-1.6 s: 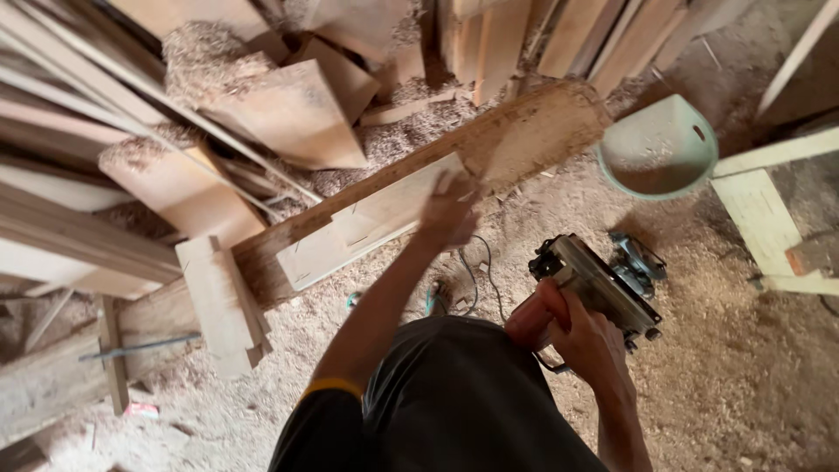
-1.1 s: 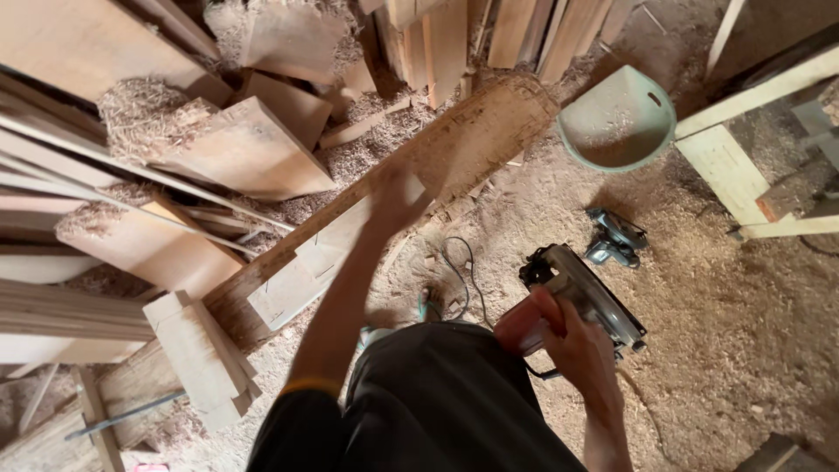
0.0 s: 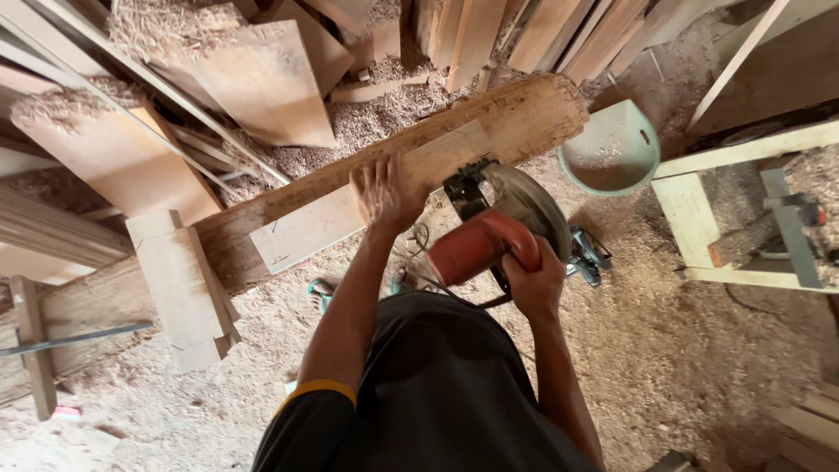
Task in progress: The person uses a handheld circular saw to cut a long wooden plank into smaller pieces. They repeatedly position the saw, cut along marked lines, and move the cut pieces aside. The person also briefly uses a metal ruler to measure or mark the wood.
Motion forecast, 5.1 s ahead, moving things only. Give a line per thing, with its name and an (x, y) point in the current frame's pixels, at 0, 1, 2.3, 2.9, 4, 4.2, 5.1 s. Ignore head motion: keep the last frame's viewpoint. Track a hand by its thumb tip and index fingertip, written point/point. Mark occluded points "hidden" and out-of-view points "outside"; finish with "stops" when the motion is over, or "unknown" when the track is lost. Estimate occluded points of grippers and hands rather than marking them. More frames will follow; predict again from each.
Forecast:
red handheld circular saw: (501, 229) (481, 202) (478, 203) (528, 248) (562, 285) stops
pale marked wooden board: (400, 180) (386, 187) (381, 191) (399, 179) (379, 165) (362, 189) (381, 181)
left hand: (431, 185)/(392, 152) (435, 182)/(392, 147) (436, 193)/(396, 151) (422, 172)/(397, 147) (418, 191)/(406, 133) (388, 191)/(367, 166) (443, 209)/(432, 156)
right hand: (510, 256)/(520, 239) (494, 231)/(494, 215) (492, 239)/(489, 215) (535, 275)/(542, 257) (544, 307)/(550, 287) (542, 295)/(547, 278) (536, 305)/(543, 279)

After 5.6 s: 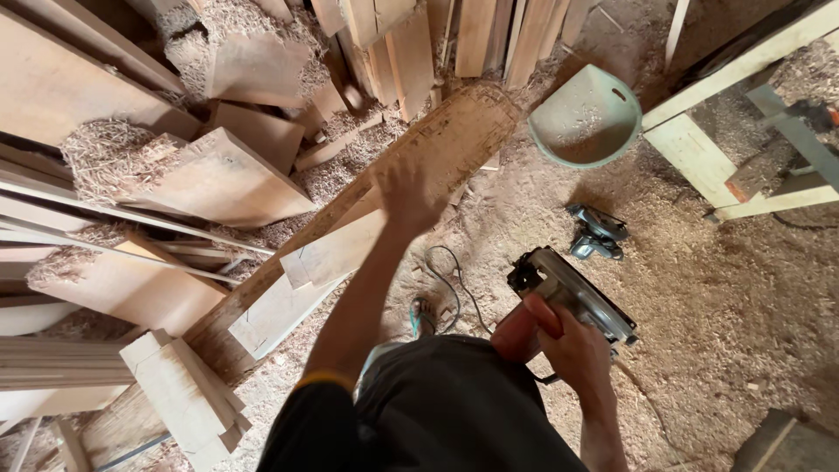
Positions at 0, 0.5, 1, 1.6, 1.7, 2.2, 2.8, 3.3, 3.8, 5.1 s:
red handheld circular saw: (561, 308) (545, 293) (476, 253) (452, 235) (450, 235) (440, 233) (440, 232) (441, 233) (462, 242) (554, 293)
pale marked wooden board: (354, 239) (364, 240) (372, 228) (360, 232) (360, 232) (362, 232) (362, 232) (359, 235) (366, 226) (240, 309)
left hand: (445, 202)/(418, 170) (380, 269)/(343, 223) (401, 224)/(365, 201) (407, 220)/(364, 199) (407, 221)/(366, 200) (407, 220)/(369, 198) (407, 220)/(370, 198) (407, 225)/(370, 201) (387, 209)/(368, 198) (284, 306)/(233, 304)
right hand: (542, 329)/(549, 307) (537, 314)/(548, 294) (490, 280)/(495, 265) (468, 264)/(467, 251) (465, 263)/(466, 251) (458, 262)/(457, 251) (459, 263)/(457, 254) (460, 265)/(457, 246) (487, 280)/(485, 266) (543, 315)/(544, 281)

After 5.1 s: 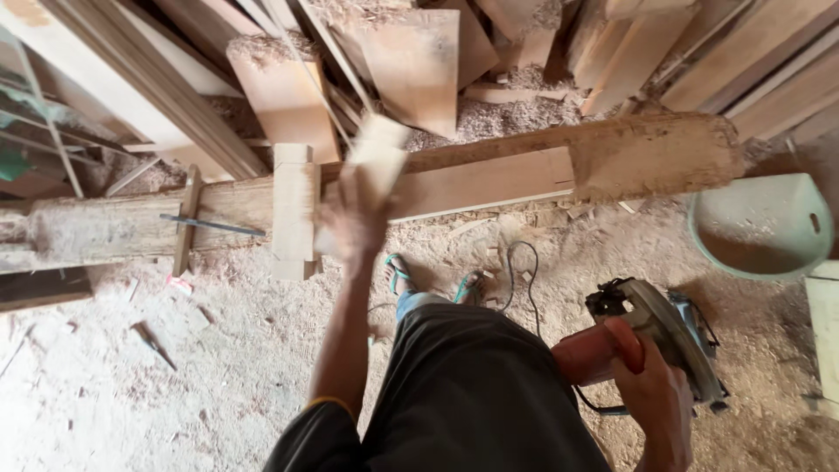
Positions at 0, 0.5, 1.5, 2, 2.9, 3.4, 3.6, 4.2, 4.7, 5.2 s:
red handheld circular saw: (638, 344) (645, 323) (658, 362) (644, 303) (640, 243) (637, 240) (634, 238) (631, 235) (636, 262) (651, 333)
pale marked wooden board: (364, 181) (278, 202) stops
pale marked wooden board: (465, 184) (465, 184) (512, 188) (551, 188) (547, 191) (543, 192) (543, 193) (542, 194) (546, 187) (543, 180)
left hand: (393, 202)/(355, 174) (408, 214)/(376, 173) (473, 220)/(480, 169) (510, 225)/(522, 165) (506, 210)/(539, 166) (506, 215)/(537, 169) (505, 213)/(537, 168) (505, 215)/(537, 169) (506, 212)/(531, 166) (527, 203)/(551, 150)
right hand: (616, 355)/(634, 328) (613, 340)/(627, 313) (625, 368)/(647, 351) (640, 327)/(655, 320) (638, 275)/(649, 261) (637, 273)/(648, 261) (634, 273)/(643, 264) (627, 271)/(641, 254) (631, 302)/(637, 291) (628, 350)/(646, 335)

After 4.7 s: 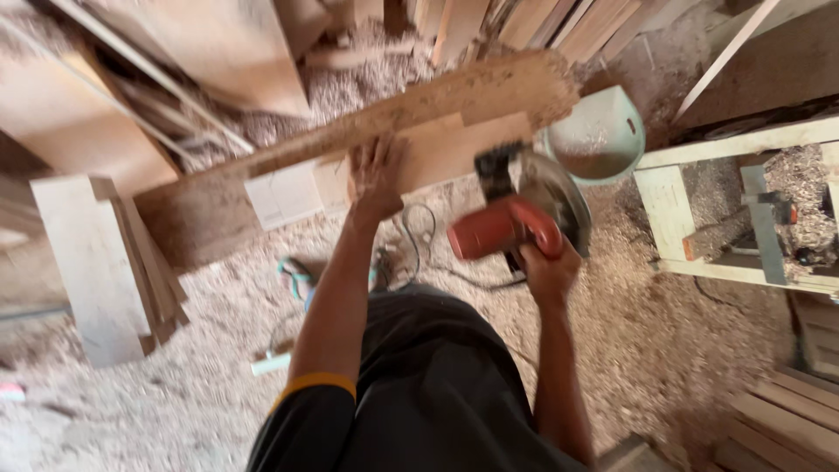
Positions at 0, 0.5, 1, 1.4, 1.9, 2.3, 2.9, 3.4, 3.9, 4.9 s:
red handheld circular saw: (524, 212) (552, 275) (549, 276) (550, 269) (548, 263) (529, 233) (515, 192) (511, 188) (511, 189) (514, 201)
pale marked wooden board: (426, 160) (419, 153) (383, 147) (367, 146) (408, 156) stops
left hand: (393, 193)/(405, 139) (411, 177)/(420, 118) (374, 154)/(386, 154) (382, 176)/(362, 176) (393, 200)/(379, 137) (403, 197)/(387, 137) (403, 200)/(392, 140) (401, 201)/(393, 141) (400, 202)/(394, 142) (402, 196)/(388, 137)
right hand: (528, 251)/(531, 238) (537, 298)/(548, 279) (531, 301)/(538, 284) (531, 295)/(539, 275) (530, 290)/(542, 270) (536, 262)/(541, 253) (522, 220)/(525, 206) (520, 218)/(524, 202) (520, 220)/(526, 209) (528, 241)/(529, 228)

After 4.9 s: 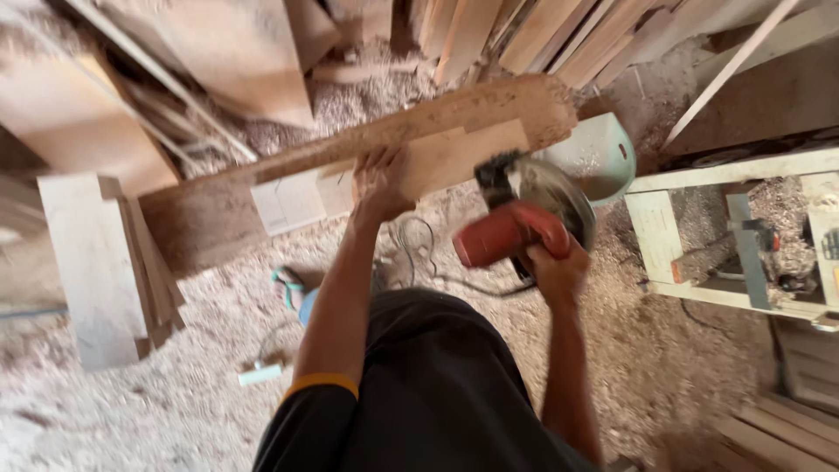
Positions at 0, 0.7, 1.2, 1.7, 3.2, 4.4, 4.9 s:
red handheld circular saw: (524, 216) (574, 282) (567, 281) (563, 277) (564, 305) (560, 265) (541, 220)
pale marked wooden board: (426, 167) (419, 151) (386, 164) (388, 181) (370, 164) (434, 164) (437, 160)
pale marked wooden board: (288, 202) (288, 202) (288, 202) (386, 209) (281, 189) (317, 194) (317, 194)
left hand: (415, 207)/(403, 150) (407, 196)/(388, 142) (362, 199)/(348, 147) (377, 237)/(344, 181) (340, 205)/(333, 142) (406, 207)/(399, 143) (407, 201)/(403, 144)
right hand: (536, 256)/(538, 243) (553, 306)/(565, 280) (546, 308)/(553, 278) (541, 302)/(548, 270) (540, 317)/(548, 295) (561, 287)/(572, 271) (549, 243)/(557, 231)

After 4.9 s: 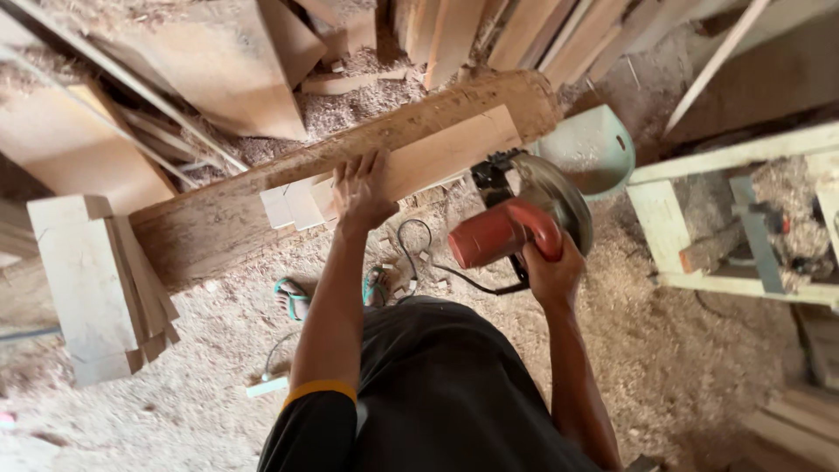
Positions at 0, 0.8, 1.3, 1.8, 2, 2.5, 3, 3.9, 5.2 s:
red handheld circular saw: (522, 216) (516, 203) (511, 201) (508, 202) (508, 201) (506, 202) (538, 245) (535, 340) (518, 274)
pale marked wooden board: (417, 161) (420, 171) (420, 173) (419, 174) (420, 175) (422, 172) (417, 158) (346, 181) (273, 154)
left hand: (390, 204)/(382, 147) (391, 209)/(388, 152) (385, 206)/(391, 152) (385, 206)/(391, 155) (386, 205)/(393, 155) (387, 205)/(391, 154) (388, 200)/(382, 143) (420, 180)/(451, 169) (329, 200)/(292, 157)
right hand: (530, 240)/(538, 227) (525, 231)/(529, 220) (522, 228)/(526, 219) (519, 229)/(524, 220) (519, 229)/(523, 218) (513, 244)/(515, 229) (542, 271)/(551, 254) (499, 364)/(508, 338) (494, 298)/(502, 272)

